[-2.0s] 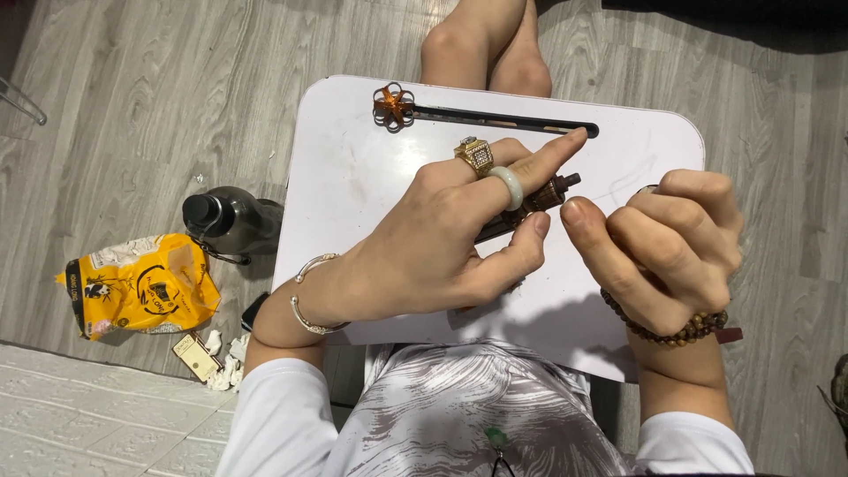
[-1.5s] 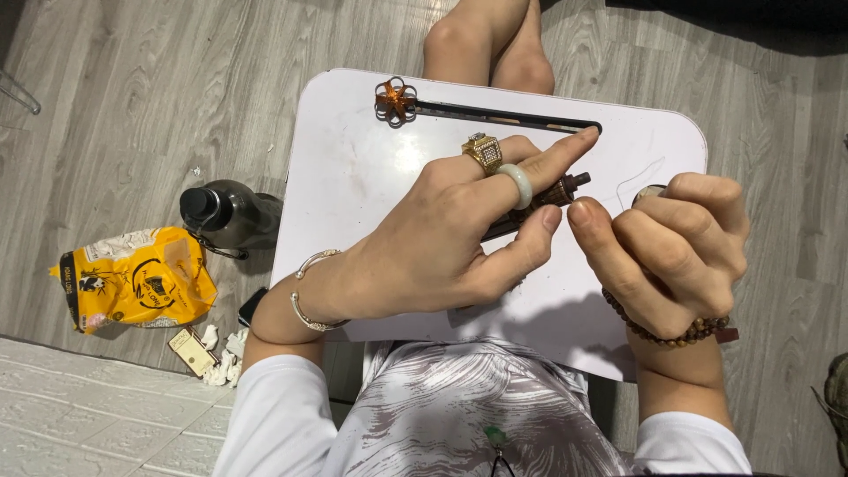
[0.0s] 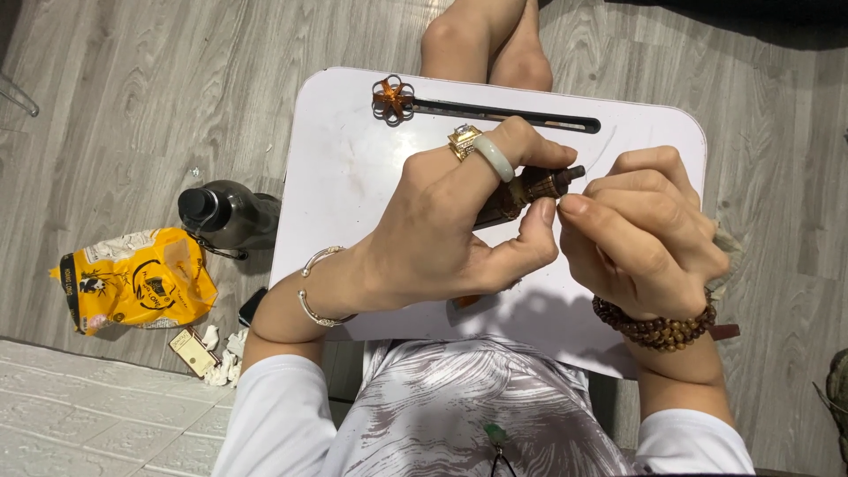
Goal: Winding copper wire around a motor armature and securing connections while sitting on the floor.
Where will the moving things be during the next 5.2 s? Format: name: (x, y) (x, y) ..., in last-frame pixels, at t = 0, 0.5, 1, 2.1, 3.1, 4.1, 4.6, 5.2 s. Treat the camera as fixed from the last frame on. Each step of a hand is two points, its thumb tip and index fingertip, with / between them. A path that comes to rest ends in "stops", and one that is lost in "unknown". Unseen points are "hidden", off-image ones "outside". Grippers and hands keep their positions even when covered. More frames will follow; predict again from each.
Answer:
dark motor armature: (517, 193) (514, 192) (518, 194) (522, 190) (505, 201) (506, 207) (504, 205) (499, 192)
thin copper wire strand: (558, 200) (556, 198) (558, 201) (556, 179) (548, 162) (551, 174) (544, 200) (542, 195)
left hand: (549, 210)/(562, 159) (544, 207)/(558, 153) (544, 206)/(564, 155) (533, 205)/(557, 179) (523, 214)/(528, 167) (526, 222)/(538, 173) (527, 217)/(540, 165) (524, 203)/(532, 145)
right hand: (561, 192)/(568, 207) (554, 193)/(568, 204) (569, 205)/(573, 205) (560, 191)/(556, 192) (555, 163)/(566, 174) (543, 208)/(563, 173) (537, 204)/(559, 170) (550, 198)/(561, 197)

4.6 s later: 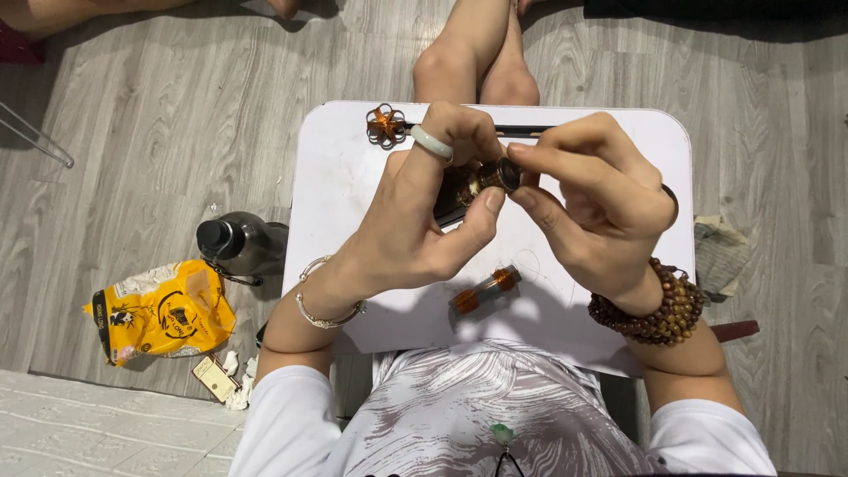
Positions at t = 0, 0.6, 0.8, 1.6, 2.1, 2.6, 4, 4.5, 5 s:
dark motor armature: (469, 188) (465, 178) (468, 178) (476, 185) (474, 186) (470, 185) (508, 192) (515, 182) (509, 151)
thin copper wire strand: (511, 186) (511, 183) (512, 183) (516, 192) (516, 189) (519, 185) (516, 171) (520, 168) (525, 166)
left hand: (492, 198)/(493, 148) (490, 187)/(485, 133) (495, 192)/(493, 137) (499, 198)/(500, 151) (495, 196)/(497, 146) (490, 197)/(490, 152) (507, 199)/(515, 129) (511, 189)/(504, 159) (510, 156)/(510, 103)
right hand: (508, 191)/(519, 156) (519, 184)/(529, 182) (520, 186)/(529, 181) (520, 196)/(531, 193) (524, 191)/(532, 192) (529, 190)/(531, 188) (525, 173)/(528, 176) (524, 163)/(533, 164) (535, 165)/(542, 169)

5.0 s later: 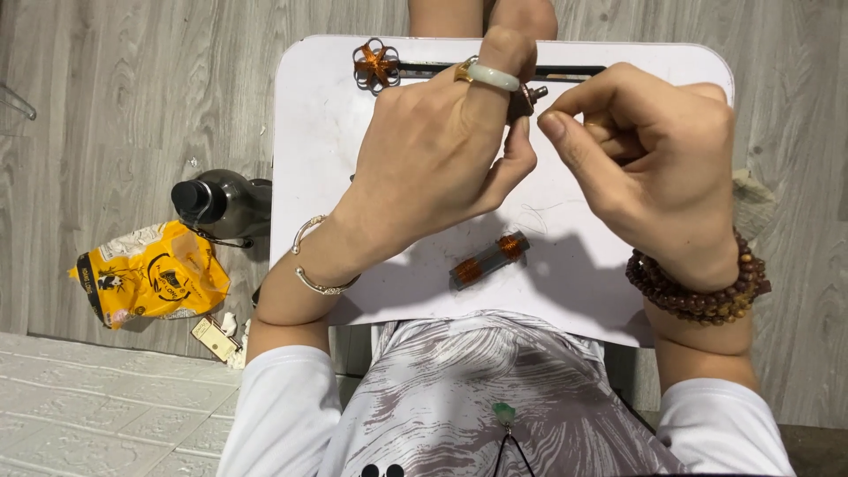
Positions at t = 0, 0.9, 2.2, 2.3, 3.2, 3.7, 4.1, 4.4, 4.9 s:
dark motor armature: (518, 103) (478, 118) (473, 131) (472, 132) (483, 141) (490, 123) (503, 125) (497, 129) (501, 117)
thin copper wire strand: (537, 122) (521, 133) (518, 131) (518, 132) (516, 138) (526, 136) (530, 120) (533, 125) (539, 116)
left hand: (519, 109)/(522, 41) (509, 119)/(491, 67) (501, 137)/(502, 94) (499, 138)/(499, 97) (487, 132)/(500, 94) (519, 143)/(512, 96) (518, 121)/(525, 82) (529, 131)/(527, 91) (522, 122)/(554, 73)
right hand: (549, 121)/(557, 125) (528, 138)/(531, 139) (531, 142)/(533, 137) (532, 143)/(534, 139) (522, 146)/(536, 147) (532, 143)/(546, 148) (537, 132)/(553, 142) (536, 137)/(547, 146) (543, 127)/(557, 139)

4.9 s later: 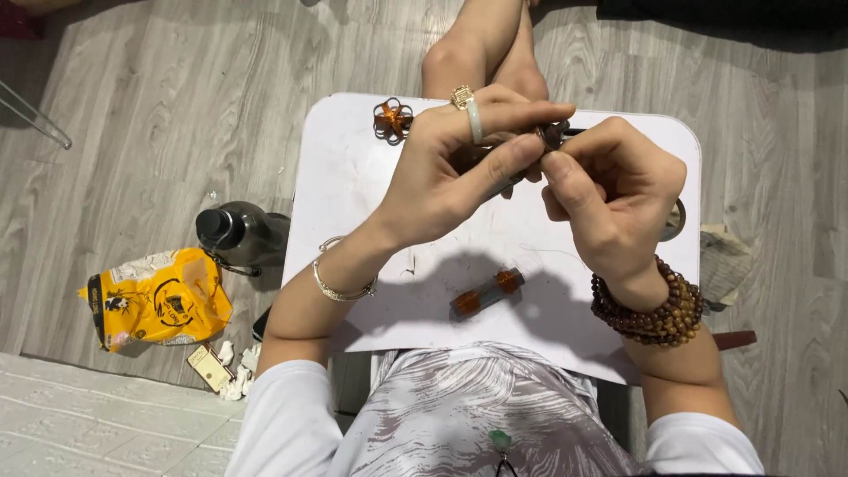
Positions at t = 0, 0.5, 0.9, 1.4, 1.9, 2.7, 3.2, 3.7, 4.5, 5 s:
dark motor armature: (519, 148) (518, 171) (523, 159) (528, 155) (522, 164) (518, 157) (509, 156) stops
thin copper wire strand: (547, 152) (548, 165) (553, 163) (547, 160) (549, 168) (541, 163) (534, 165) (532, 166) (539, 150) (533, 156)
left hand: (537, 153)/(563, 117) (526, 154)/(567, 132) (541, 179)/(573, 96) (532, 159)/(576, 118) (536, 178)/(576, 123) (525, 165)/(565, 121) (518, 174)/(565, 134) (519, 169)/(560, 133) (524, 142)/(564, 109) (523, 152)/(562, 114)
right hand: (551, 161)/(562, 172) (555, 176)/(559, 179) (560, 172)/(567, 175) (555, 170)/(562, 174) (566, 170)/(567, 172) (551, 171)/(555, 176) (540, 174)/(547, 177) (536, 176)/(542, 182) (544, 160)/(550, 166) (541, 160)/(548, 168)

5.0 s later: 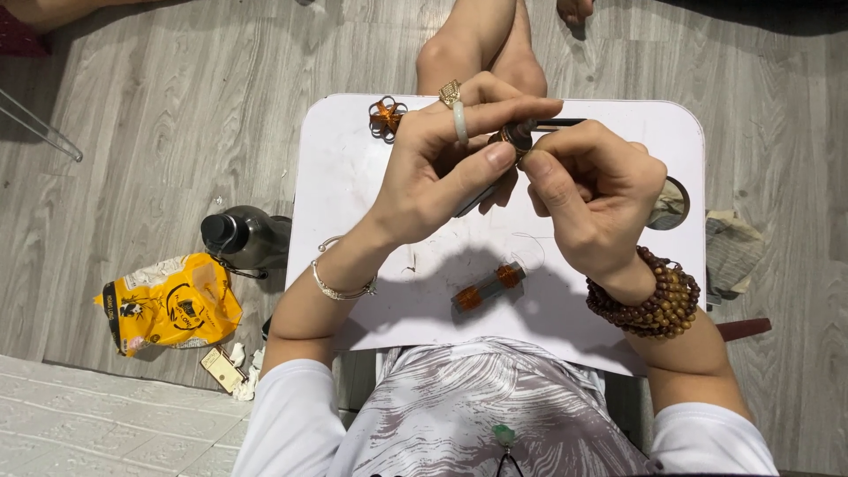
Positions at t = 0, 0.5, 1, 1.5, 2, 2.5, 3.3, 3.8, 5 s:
dark motor armature: (496, 156) (502, 150) (496, 156) (502, 151) (497, 155) (501, 156) (507, 150) (502, 141) (510, 144)
thin copper wire strand: (522, 155) (527, 139) (524, 159) (527, 145) (526, 153) (531, 144) stops
left hand: (508, 152)/(545, 112) (513, 135)/(549, 100) (515, 162)/(549, 119) (511, 137)/(547, 108) (513, 159)/(547, 108) (508, 138)/(541, 105) (514, 140)/(541, 100) (517, 151)/(541, 96) (518, 132)/(544, 85)

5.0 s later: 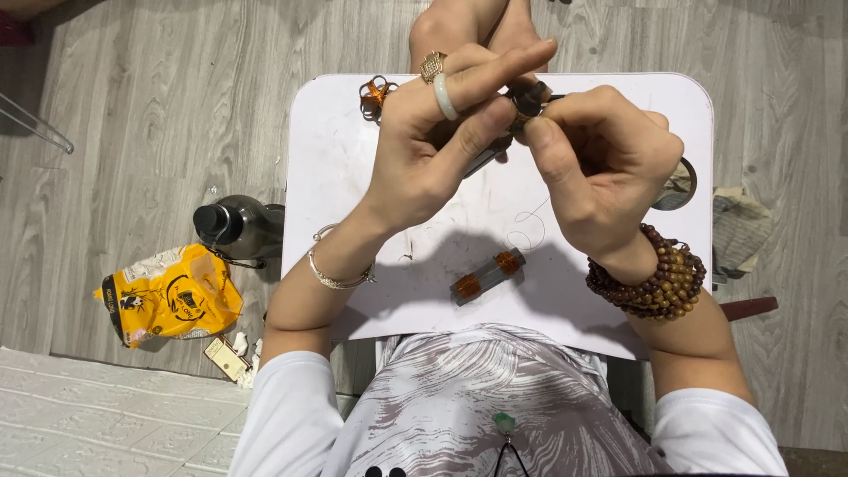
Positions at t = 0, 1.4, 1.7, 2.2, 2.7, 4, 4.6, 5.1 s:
dark motor armature: (504, 125) (494, 131) (495, 130) (495, 134) (499, 146) (474, 160) (467, 152) (462, 153)
thin copper wire strand: (525, 122) (528, 145) (530, 149) (517, 153) (528, 176) (560, 182) (587, 163) (611, 152)
grey spool of copper wire: (486, 276) (486, 276) (486, 276) (499, 294) stops
left hand: (512, 111)/(540, 56) (492, 125)/(529, 74) (498, 126)/(531, 73) (494, 127)/(533, 69) (493, 143)/(537, 89) (465, 157)/(518, 95) (483, 157)/(514, 80) (468, 158)/(504, 79)
right hand: (537, 128)/(540, 131) (539, 159)/(542, 164) (541, 162)/(545, 162) (522, 169)/(531, 161) (531, 185)/(539, 175) (584, 189)/(591, 185) (620, 167)/(623, 162) (648, 152)/(651, 150)

